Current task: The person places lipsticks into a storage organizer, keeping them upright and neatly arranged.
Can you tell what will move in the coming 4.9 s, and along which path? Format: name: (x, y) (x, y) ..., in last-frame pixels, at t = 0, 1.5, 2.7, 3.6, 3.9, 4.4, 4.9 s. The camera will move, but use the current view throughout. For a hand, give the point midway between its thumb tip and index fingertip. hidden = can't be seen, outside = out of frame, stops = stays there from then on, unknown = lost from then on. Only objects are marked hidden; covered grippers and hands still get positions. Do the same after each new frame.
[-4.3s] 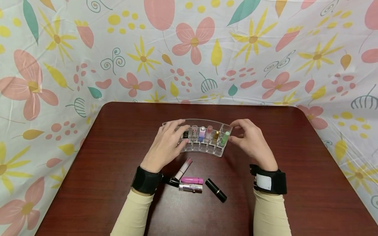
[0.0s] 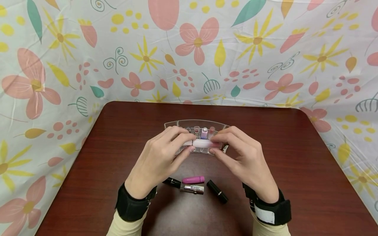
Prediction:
pale pink lip gloss tube: (201, 143) (204, 144) (194, 141) (187, 146) (186, 147) (184, 148) (181, 143)
left hand: (200, 143) (212, 148) (206, 139) (196, 135) (195, 135) (193, 135) (190, 135)
right hand: (216, 146) (217, 131) (200, 134) (194, 137) (193, 138) (188, 142) (186, 143)

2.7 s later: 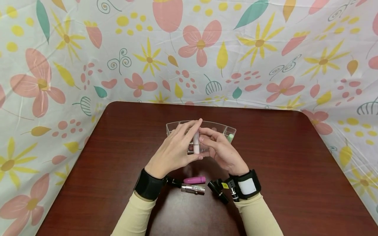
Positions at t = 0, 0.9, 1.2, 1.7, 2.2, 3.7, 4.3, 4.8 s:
pale pink lip gloss tube: (197, 140) (190, 146) (189, 146) (187, 148) (184, 143) (177, 144) stops
left hand: (208, 139) (198, 135) (197, 136) (195, 135) (192, 135) (186, 140) stops
right hand: (202, 134) (195, 138) (194, 138) (190, 142) (187, 143) (195, 163) (195, 164) unknown

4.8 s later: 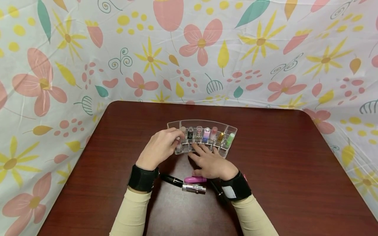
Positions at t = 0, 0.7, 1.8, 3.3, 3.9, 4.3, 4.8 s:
hot pink lipstick: (195, 180) (195, 180) (195, 180) (196, 172) (195, 146) (195, 136) (196, 135)
left hand: (187, 140) (186, 140) (192, 144) (195, 171) (197, 146) (196, 137) (196, 135)

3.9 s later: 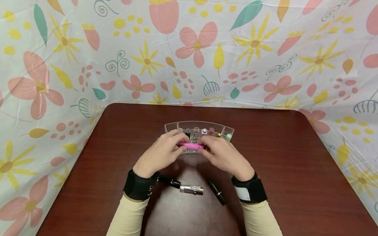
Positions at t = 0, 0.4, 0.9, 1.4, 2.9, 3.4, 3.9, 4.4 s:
hot pink lipstick: (192, 146) (191, 137) (192, 135) (190, 135) (193, 139) (192, 138) (194, 139) (198, 136)
left hand: (194, 147) (192, 137) (192, 135) (193, 132) (201, 139) (200, 139) (201, 139) (191, 136)
right hand: (204, 150) (204, 140) (204, 138) (201, 139) (201, 130) stops

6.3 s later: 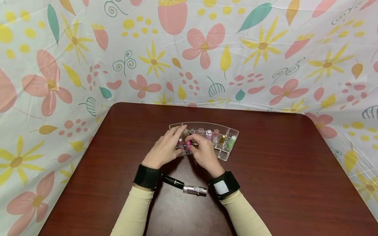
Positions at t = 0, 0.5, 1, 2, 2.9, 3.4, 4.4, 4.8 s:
silver lipstick: (195, 191) (195, 191) (195, 191) (195, 191) (196, 188) (199, 181) (204, 160) (206, 161)
right hand: (193, 144) (192, 141) (209, 135) (204, 158) (207, 190) (207, 182) (210, 160) (213, 158)

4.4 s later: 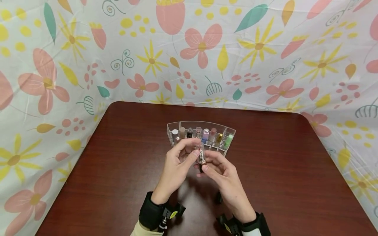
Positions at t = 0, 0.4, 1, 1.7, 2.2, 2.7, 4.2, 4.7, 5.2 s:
silver lipstick: (201, 158) (203, 159) (201, 160) (200, 161) (199, 161) (196, 149) (194, 142) stops
left hand: (205, 147) (206, 147) (206, 152) (203, 152) (203, 152) (196, 153) (187, 166) (182, 175) (180, 178)
right hand: (208, 159) (210, 156) (208, 158) (206, 158) (205, 158) (201, 145) (198, 140) (186, 161) (180, 172)

